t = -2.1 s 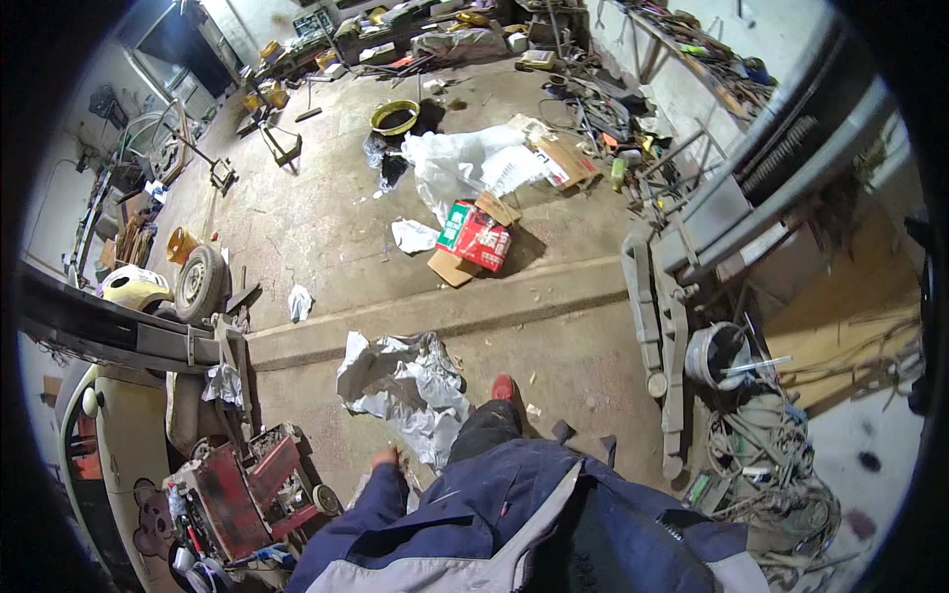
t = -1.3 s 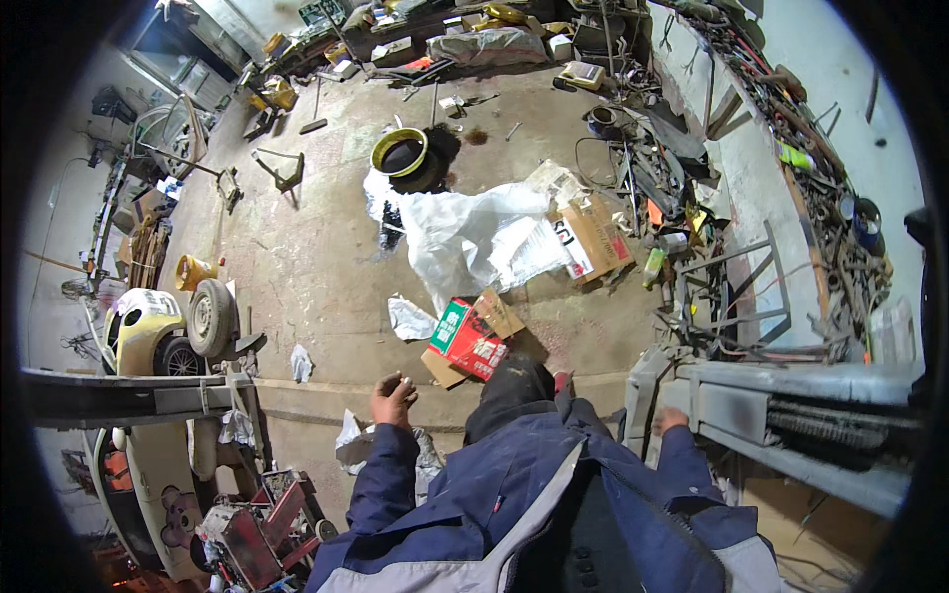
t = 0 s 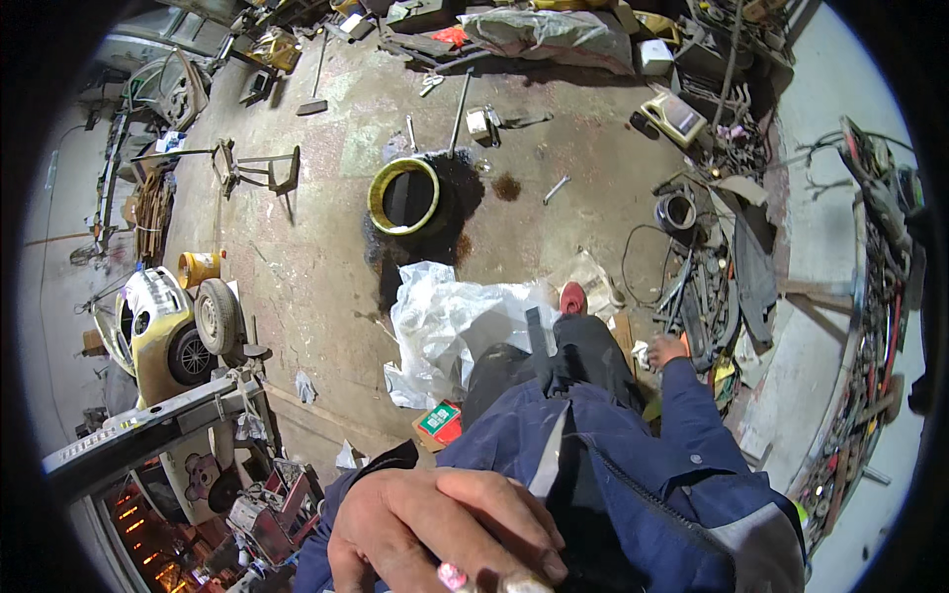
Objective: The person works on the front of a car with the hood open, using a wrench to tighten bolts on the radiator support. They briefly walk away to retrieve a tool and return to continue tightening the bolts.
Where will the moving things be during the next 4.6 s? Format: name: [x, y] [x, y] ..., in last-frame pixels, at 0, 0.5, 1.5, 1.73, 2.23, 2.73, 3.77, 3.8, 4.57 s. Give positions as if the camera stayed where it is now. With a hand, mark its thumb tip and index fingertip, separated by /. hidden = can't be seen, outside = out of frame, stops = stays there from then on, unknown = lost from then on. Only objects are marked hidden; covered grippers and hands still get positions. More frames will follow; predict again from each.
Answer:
lit cigarette: [457, 580] hidden hidden hidden [871, 489] hidden hidden hidden hidden
silver combination wrench: hidden hidden hidden hidden hidden hidden [792, 504] [792, 504] [744, 533]
green and white squeeze tube: [802, 516] [802, 516] [802, 516] [802, 516] [802, 516] [791, 517] [794, 528] stops
left hand: outside [294, 399]/[747, 434] unknown
right hand: [654, 337]/[650, 338] [661, 317]/[656, 322] [622, 419]/[614, 416] [641, 446]/[635, 441] [691, 488]/[686, 478] [760, 509]/[752, 502] [780, 516]/[771, 523] [788, 504]/[781, 510] [747, 524]/[746, 521]

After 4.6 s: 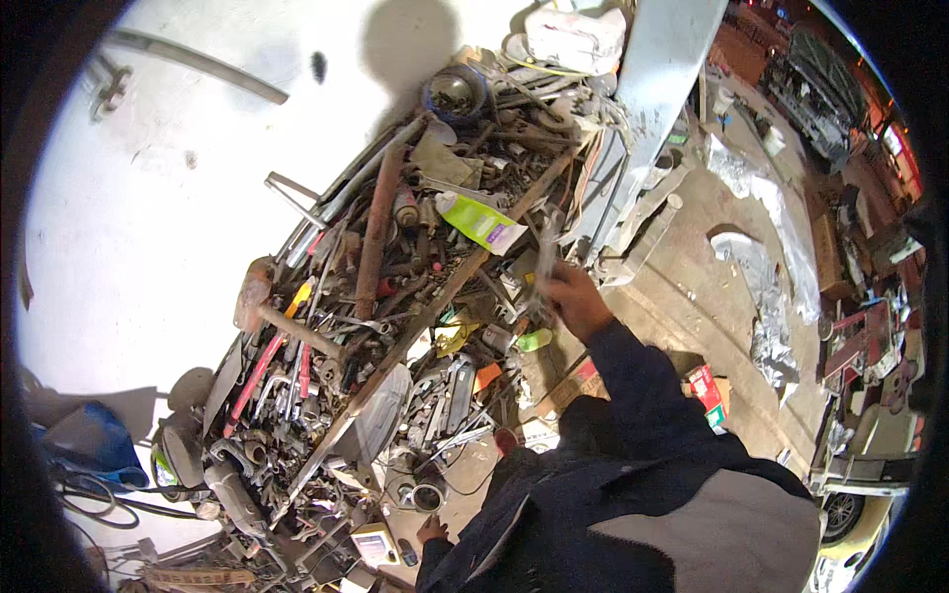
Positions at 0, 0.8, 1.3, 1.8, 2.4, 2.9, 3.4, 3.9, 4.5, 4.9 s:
lit cigarette: hidden [701, 231] [837, 128] hidden hidden [806, 70] [741, 91] [738, 78] [735, 67] [763, 63]
silver combination wrench: [546, 267] [741, 378] hidden hidden hidden hidden [801, 154] [795, 155] [791, 128] [806, 98]
left hand: [431, 511]/[433, 511] [701, 232]/[692, 234] [828, 113]/[841, 123] [834, 107]/[843, 112] [817, 81]/[826, 88] [804, 67]/[805, 72] [743, 89]/[738, 92] [724, 89]/[722, 92] [734, 66]/[732, 65] [764, 63]/[763, 64]
right hand: [543, 288]/[537, 281] [736, 364]/[730, 367] [721, 394]/[718, 396] [762, 307]/[762, 309] [801, 256]/[802, 261] [796, 215]/[794, 217] [801, 150]/[798, 154] [790, 150]/[790, 153] [788, 125]/[788, 127] [805, 96]/[804, 97]

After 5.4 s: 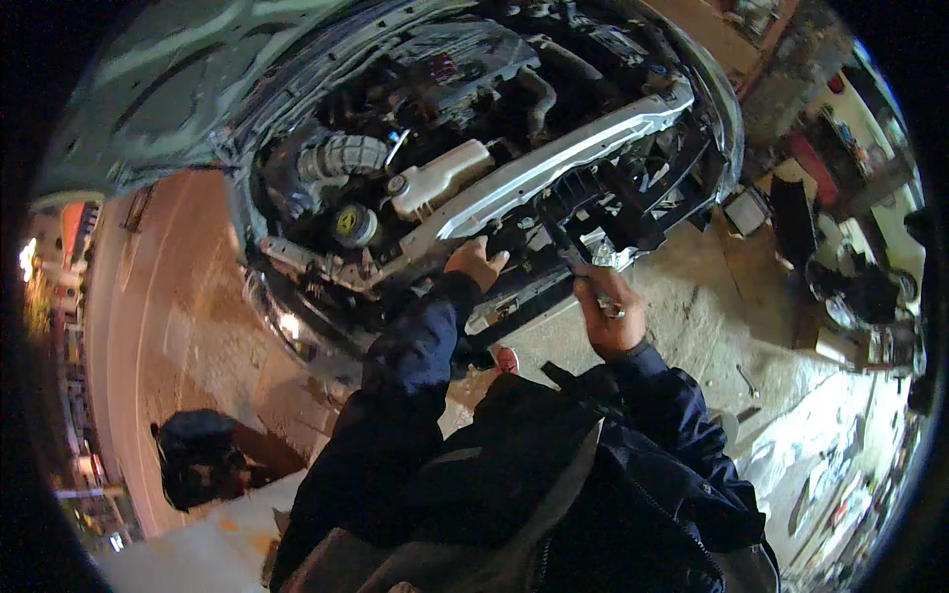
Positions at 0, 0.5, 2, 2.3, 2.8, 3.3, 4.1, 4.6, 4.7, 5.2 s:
lit cigarette: [480, 363] [488, 238] [487, 236] [489, 239] [492, 243] [485, 249] [488, 242] stops
silver combination wrench: [596, 291] [516, 266] [526, 246] [500, 261] [507, 250] [498, 256] [532, 233] [525, 242] [514, 250] [540, 216]
left hand: [503, 254]/[479, 235] [517, 270]/[499, 244] [522, 266]/[506, 247] [513, 273]/[508, 249] [517, 276]/[515, 260] [512, 278]/[511, 256] [515, 269]/[503, 247] [519, 267]/[502, 248] [520, 270]/[505, 247] [521, 263]/[507, 242]
right hand: [581, 288]/[583, 275] [506, 263]/[506, 246] [513, 242]/[516, 231] [496, 259]/[497, 240] [493, 252]/[495, 234] [498, 260]/[499, 241] [511, 234]/[517, 228] [514, 240]/[515, 231] [507, 246]/[509, 235] [548, 205]/[543, 214]

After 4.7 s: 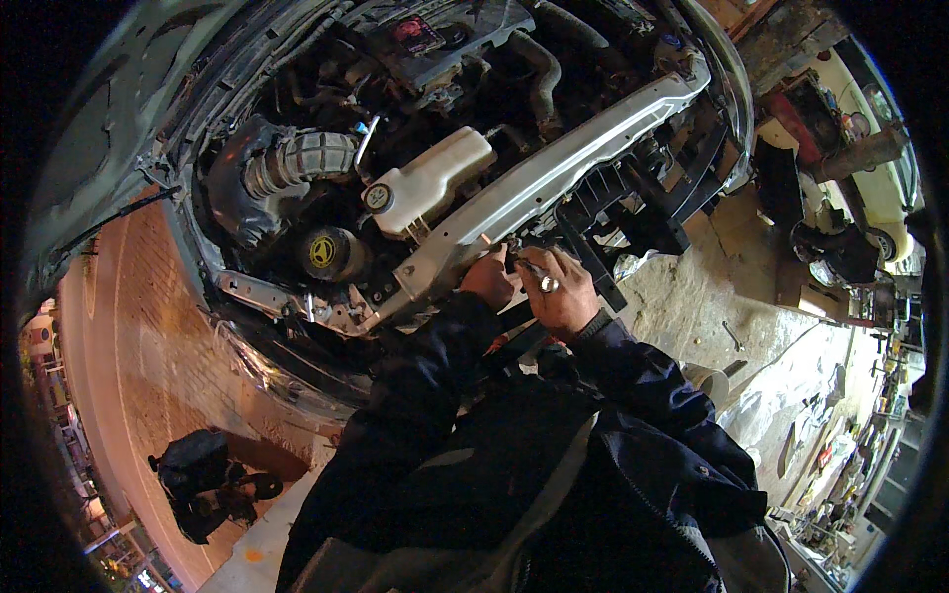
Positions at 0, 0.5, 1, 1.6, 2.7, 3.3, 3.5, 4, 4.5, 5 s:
silver combination wrench: [534, 271] [557, 223] [528, 271] [546, 262] [530, 268] [572, 221] [546, 266] [548, 257] [552, 224] [551, 255]
right hand: [525, 267]/[526, 253] [569, 213]/[559, 219] [519, 267]/[522, 258] [528, 262]/[530, 249] [516, 270]/[522, 256] [564, 224]/[561, 227] [529, 267]/[536, 254] [529, 258]/[536, 248] [561, 212]/[554, 226] [535, 257]/[540, 249]

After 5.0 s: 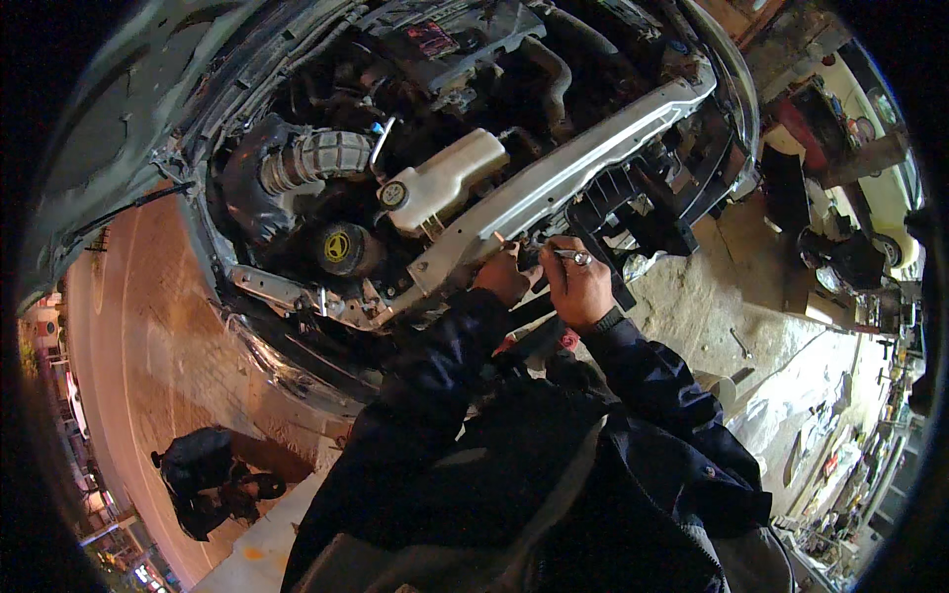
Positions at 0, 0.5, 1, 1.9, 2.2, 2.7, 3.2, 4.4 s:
silver combination wrench: [562, 254] [560, 256] [572, 233] [571, 247] [560, 251] [554, 255] [579, 213] [572, 250]
right hand: [546, 256]/[551, 248] [545, 254]/[549, 246] [563, 240]/[566, 236] [549, 251]/[555, 242] [547, 251]/[551, 244] [539, 256]/[545, 247] [583, 204]/[576, 212] [550, 252]/[555, 248]

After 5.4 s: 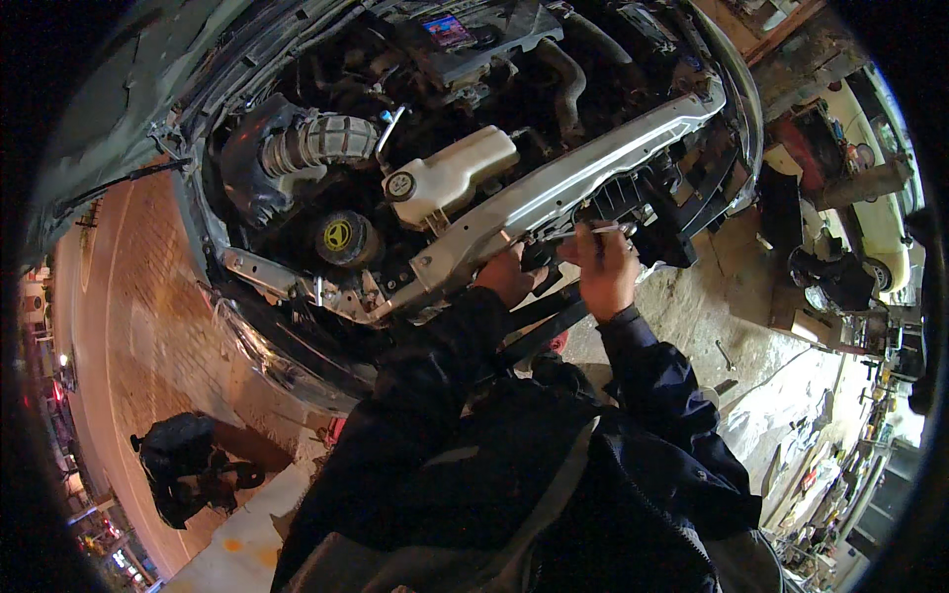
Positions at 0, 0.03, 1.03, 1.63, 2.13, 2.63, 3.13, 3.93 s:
silver combination wrench: [590, 230] [585, 236] [577, 242] [589, 229] [550, 253] [535, 275] [533, 271] [570, 248]
right hand: [579, 229]/[580, 231] [572, 238]/[577, 237] [560, 243]/[565, 243] [590, 225]/[586, 229] [540, 256]/[548, 246] [541, 276]/[533, 260] [539, 276]/[531, 252] [553, 252]/[563, 244]

